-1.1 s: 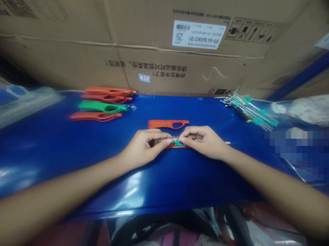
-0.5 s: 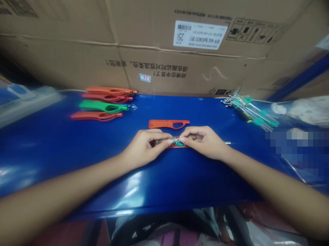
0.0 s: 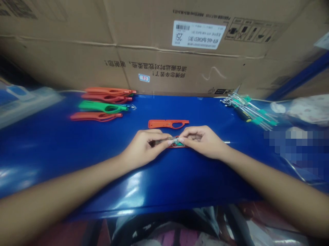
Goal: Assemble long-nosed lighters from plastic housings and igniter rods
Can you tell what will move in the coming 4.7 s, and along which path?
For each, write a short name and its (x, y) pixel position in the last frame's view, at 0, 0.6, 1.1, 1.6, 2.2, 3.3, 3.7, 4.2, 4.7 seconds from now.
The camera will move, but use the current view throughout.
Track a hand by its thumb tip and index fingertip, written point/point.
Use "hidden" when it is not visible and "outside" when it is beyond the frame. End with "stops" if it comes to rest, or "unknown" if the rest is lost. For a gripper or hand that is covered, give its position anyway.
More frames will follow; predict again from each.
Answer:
left hand: (173, 143)/(176, 142) (173, 142)/(176, 140) (174, 141)/(176, 141) (174, 140)/(176, 139) (173, 140)/(176, 139) (163, 148)/(164, 147) (162, 148)/(164, 148) stops
right hand: (177, 142)/(180, 143) (179, 139)/(180, 141) (177, 140)/(179, 141) (178, 138)/(179, 139) (178, 138)/(179, 139) (181, 136)/(181, 141) (181, 147)/(173, 143) (182, 159)/(167, 150) (186, 147)/(176, 141)

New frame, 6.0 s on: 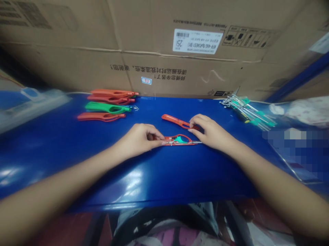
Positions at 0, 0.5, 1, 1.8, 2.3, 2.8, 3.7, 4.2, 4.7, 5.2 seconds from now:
orange lighter body with metal igniter rod: (175, 141) (173, 140) (175, 142) (174, 141) (174, 141) (174, 141) (175, 135) (176, 133) (174, 140) (175, 135)
orange housing cover half: (177, 122) (179, 120) (173, 134) (173, 138) (173, 138) (173, 139) (174, 133) (175, 132) (173, 140) (174, 135)
left hand: (165, 143)/(164, 140) (164, 131)/(166, 119) (168, 142)/(167, 132) (165, 144)/(165, 136) (165, 144)/(165, 138) (165, 146)/(165, 138) (167, 139)/(168, 135) (170, 133)/(165, 143) (173, 147)/(177, 138) (170, 142)/(175, 135)
right hand: (190, 130)/(191, 130) (190, 120)/(194, 120) (185, 132)/(181, 127) (182, 145)/(180, 136) (183, 144)/(180, 137) (182, 146)/(178, 136) (186, 137)/(185, 134) (188, 132)/(185, 127) (183, 141)/(176, 137) (187, 138)/(184, 136)

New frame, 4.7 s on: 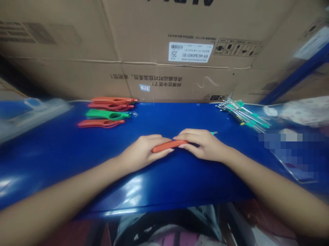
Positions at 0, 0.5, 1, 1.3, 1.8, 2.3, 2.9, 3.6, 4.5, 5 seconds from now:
orange lighter body with metal igniter rod: (172, 144) (173, 139) (172, 141) (170, 133) (170, 133) (171, 134) (169, 140) (170, 142) (173, 136) (174, 137)
orange housing cover half: (171, 144) (172, 139) (171, 141) (168, 132) (168, 133) (169, 134) (168, 140) (169, 142) (172, 136) (171, 137)
left hand: (172, 151)/(176, 143) (168, 147)/(173, 140) (167, 146)/(169, 140) (164, 138)/(165, 133) (164, 139)/(165, 134) (165, 140)/(165, 135) (169, 146)/(167, 144) (168, 149)/(170, 143) (159, 140)/(163, 133) (160, 140)/(161, 135)
right hand: (181, 145)/(174, 141) (184, 142)/(182, 140) (183, 144)/(182, 140) (194, 131)/(190, 125) (193, 132)/(189, 128) (193, 133)/(192, 133) (187, 139)/(185, 139) (186, 142)/(187, 143) (194, 131)/(193, 126) (239, 119)/(241, 116)

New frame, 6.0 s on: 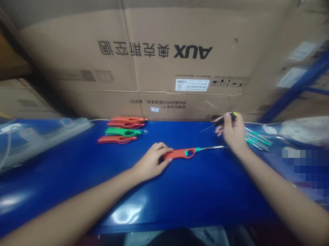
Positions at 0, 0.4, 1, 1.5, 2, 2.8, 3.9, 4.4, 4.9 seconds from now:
black and yellow screwdriver: (222, 121) (157, 118) (156, 119) (186, 132) (194, 135) (196, 135) (196, 138) stops
left hand: (171, 159)/(175, 152) (172, 161)/(176, 153) (172, 162)/(175, 152) (174, 165)/(177, 154) (174, 157)/(174, 154) (173, 156)/(174, 156) (174, 159)/(174, 159) (174, 159)/(174, 157) (175, 160)/(175, 160)
right hand: (226, 113)/(225, 117) (152, 117)/(157, 118) (150, 120)/(153, 119) (189, 120)/(188, 126) (198, 125)/(196, 131) (201, 125)/(199, 130) (201, 128)/(200, 132) (201, 128)/(200, 132) (198, 131)/(197, 134)

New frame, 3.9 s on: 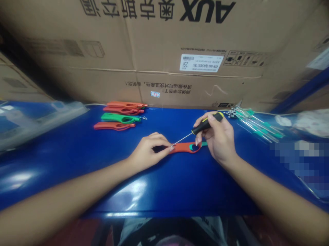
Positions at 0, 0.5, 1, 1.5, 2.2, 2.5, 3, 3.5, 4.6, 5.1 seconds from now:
orange lighter body with metal igniter rod: (184, 147) (184, 147) (184, 148) (183, 148) (185, 152) (184, 154) (183, 154) (192, 153) (199, 151) (199, 151)
orange housing cover half: (184, 147) (184, 147) (183, 147) (182, 148) (185, 151) (183, 153) (182, 153) (192, 152) (198, 151) (199, 151)
black and yellow screwdriver: (201, 127) (202, 128) (200, 129) (196, 129) (200, 124) (192, 130) (187, 132) (192, 130) (209, 132) (205, 132)
left hand: (173, 149)/(174, 149) (173, 149)/(174, 148) (174, 151)/(175, 150) (176, 157)/(177, 156) (176, 162)/(179, 149) (177, 167)/(180, 152) (178, 166)/(180, 153) (185, 163)/(186, 154) (190, 159)/(194, 151) (190, 159)/(194, 150)
right hand: (208, 115)/(205, 121) (209, 116)/(206, 121) (205, 118)/(202, 123) (192, 134)/(195, 118) (193, 132)/(207, 105) (186, 140)/(195, 113) (184, 144)/(188, 117) (188, 132)/(180, 116) (199, 129)/(199, 121) (202, 124)/(197, 117)

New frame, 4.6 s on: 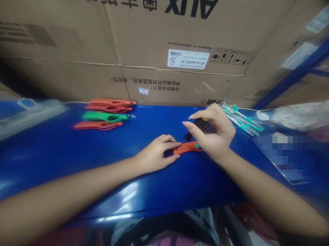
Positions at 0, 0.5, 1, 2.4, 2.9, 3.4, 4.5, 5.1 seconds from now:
black and yellow screwdriver: (195, 127) (191, 128) (185, 123) (189, 130) (186, 132) (184, 126) (185, 126) (184, 132)
right hand: (185, 124)/(186, 117) (189, 119)/(184, 112) (190, 119)/(179, 105) (181, 131)/(182, 121) (184, 132)/(178, 120) (188, 127)/(175, 112) (188, 126)/(177, 112) (186, 128)/(176, 120)

